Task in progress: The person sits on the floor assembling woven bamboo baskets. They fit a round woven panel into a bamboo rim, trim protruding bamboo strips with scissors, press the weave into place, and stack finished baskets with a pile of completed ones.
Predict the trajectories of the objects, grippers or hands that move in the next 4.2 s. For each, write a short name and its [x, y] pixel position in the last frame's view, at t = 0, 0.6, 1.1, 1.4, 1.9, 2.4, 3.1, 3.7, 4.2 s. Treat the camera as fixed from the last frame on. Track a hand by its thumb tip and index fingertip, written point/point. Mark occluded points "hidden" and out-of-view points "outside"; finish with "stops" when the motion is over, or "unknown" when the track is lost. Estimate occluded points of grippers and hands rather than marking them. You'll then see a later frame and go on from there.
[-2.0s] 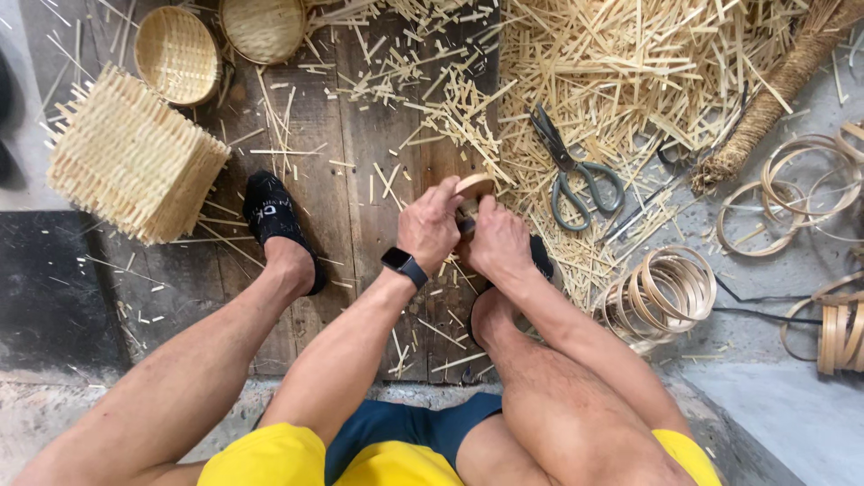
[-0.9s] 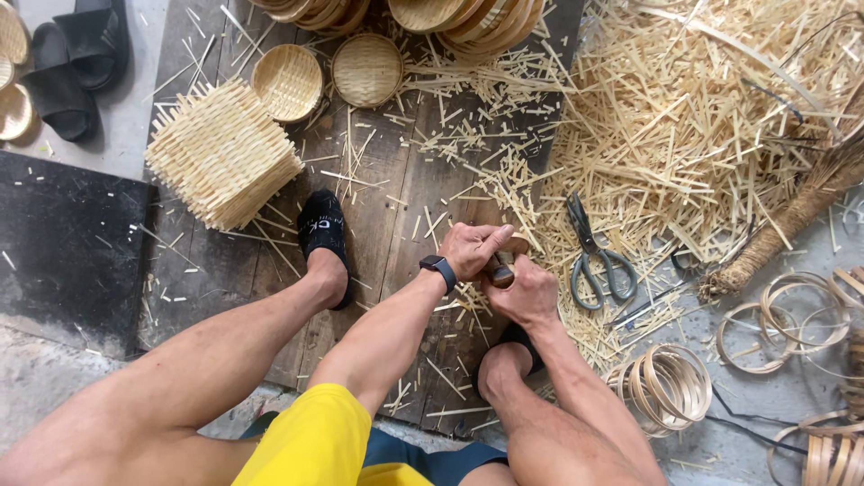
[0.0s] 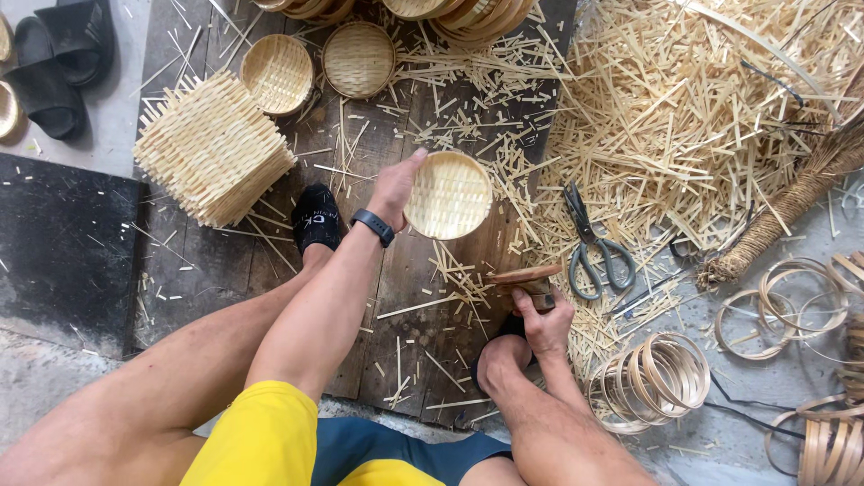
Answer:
round woven bamboo basket: [448, 196] [491, 203] [481, 32] outside outside outside outside hidden hidden
round wooden mold with handle: [527, 279] [504, 290] [499, 288] [500, 285] [492, 267] [473, 237] [470, 227] [466, 228] hidden
square woven bamboo panel: [209, 143] [209, 143] [209, 143] [209, 143] [209, 143] [209, 143] [258, 98] [370, 115] [469, 229]
square woven bamboo panel: hidden hidden hidden hidden hidden hidden [241, 170] [267, 169] [267, 169]
left hand: [421, 149]/[434, 159] [453, 174]/[471, 159] [432, 26]/[455, 19] outside [479, 248]/[479, 249] [270, 141]/[258, 100] [234, 104]/[246, 114] [367, 161]/[376, 167] [442, 222]/[424, 205]
right hand: [518, 291]/[525, 287] [495, 304]/[507, 293] [496, 303]/[510, 289] [498, 298]/[509, 288] [541, 263]/[512, 256] [498, 252]/[494, 238] [497, 241]/[492, 233] [531, 237]/[510, 233] [501, 241]/[506, 238]

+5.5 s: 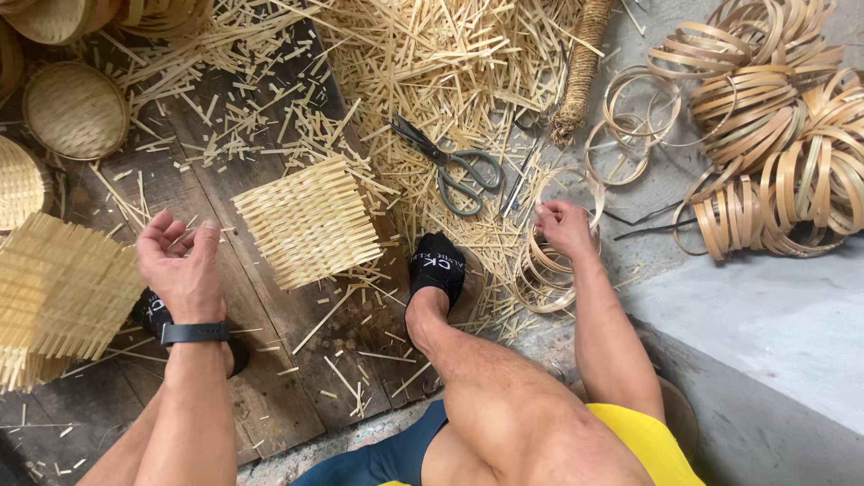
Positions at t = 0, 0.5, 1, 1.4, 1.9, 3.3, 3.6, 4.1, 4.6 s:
bamboo rim ring: [567, 209] [558, 172] [379, 272] [359, 319] [381, 297] [329, 207] [330, 216] stops
left hand: [213, 225]/[169, 215] [204, 226]/[164, 216] [345, 226]/[349, 207] [288, 220]/[325, 272] [280, 210]/[306, 260] [278, 203]/[274, 200] [289, 219]/[283, 211] stops
right hand: [533, 206]/[538, 209] [535, 199]/[543, 199] [391, 251]/[392, 225] [332, 274]/[323, 261] [322, 259]/[329, 250] [374, 182]/[378, 173] [361, 191]/[361, 184] stops

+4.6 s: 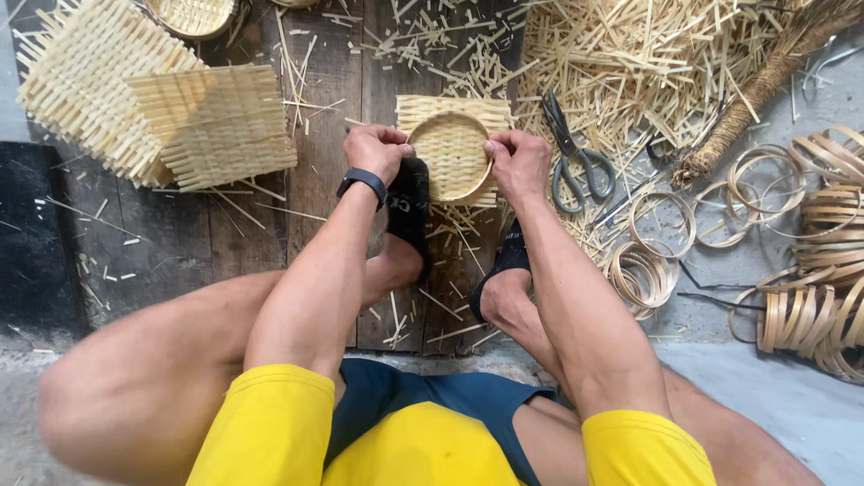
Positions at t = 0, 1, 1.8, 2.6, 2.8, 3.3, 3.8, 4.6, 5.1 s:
square woven bamboo panel: [452, 150] [452, 150] [461, 141] [463, 172] [458, 174] [482, 150] [473, 147] [477, 149] [477, 164]
dark metal scissors: [571, 153] [571, 153] [571, 153] [571, 153] [564, 153] [566, 178] [512, 194] [530, 179] [517, 169]
left hand: [409, 146]/[404, 134] [438, 118]/[439, 107] [465, 102]/[457, 104] [437, 191]/[468, 187] [452, 209]/[461, 192] [449, 182]/[485, 140] [475, 183]/[456, 143] [473, 193]/[471, 152] [451, 198]/[475, 166]
right hand: [490, 142]/[491, 137] [456, 181]/[456, 202] [481, 123]/[487, 134] [600, 184]/[610, 185] [563, 192]/[586, 170] [538, 206]/[552, 201] [496, 216]/[503, 233] [535, 193]/[560, 188] [528, 192]/[552, 175]

